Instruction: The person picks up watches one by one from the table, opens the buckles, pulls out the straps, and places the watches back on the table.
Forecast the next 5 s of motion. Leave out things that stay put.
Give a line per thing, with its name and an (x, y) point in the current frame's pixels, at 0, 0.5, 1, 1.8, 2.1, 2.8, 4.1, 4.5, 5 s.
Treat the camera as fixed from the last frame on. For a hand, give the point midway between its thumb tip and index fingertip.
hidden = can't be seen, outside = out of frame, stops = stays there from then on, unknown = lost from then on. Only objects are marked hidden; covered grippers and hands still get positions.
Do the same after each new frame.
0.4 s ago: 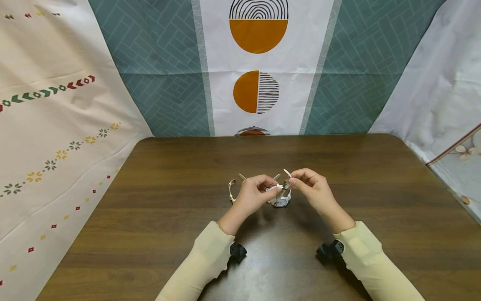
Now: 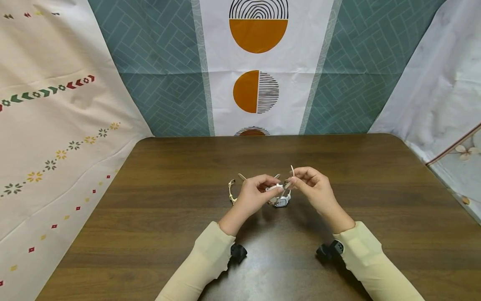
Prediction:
white-strapped watch with rose-gold case: (281, 191) (283, 190) (282, 189) (281, 189) (281, 189) (280, 191) (273, 186) (274, 188) (271, 190)
left hand: (279, 188) (280, 189) (280, 188) (278, 190) (278, 190) (278, 194) (275, 185) (274, 185) (270, 181)
right hand: (289, 178) (290, 178) (290, 177) (289, 178) (288, 180) (286, 181) (275, 190) stops

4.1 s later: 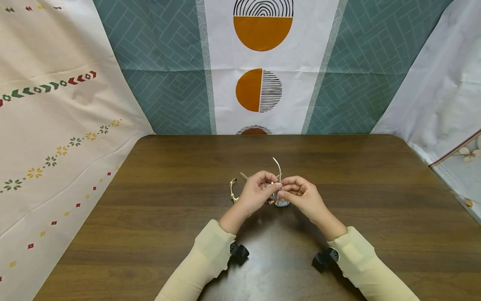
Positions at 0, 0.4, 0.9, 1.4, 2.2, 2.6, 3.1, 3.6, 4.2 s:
white-strapped watch with rose-gold case: (276, 186) (277, 187) (274, 190) (274, 191) (281, 189) (296, 187) (314, 191) (318, 196) (320, 197)
left hand: (277, 185) (277, 184) (272, 181) (267, 176) (265, 173) (280, 171) (299, 178) (308, 185) (310, 185)
right hand: (278, 189) (277, 193) (277, 192) (279, 194) (290, 191) (303, 185) (322, 188) (325, 195) (327, 198)

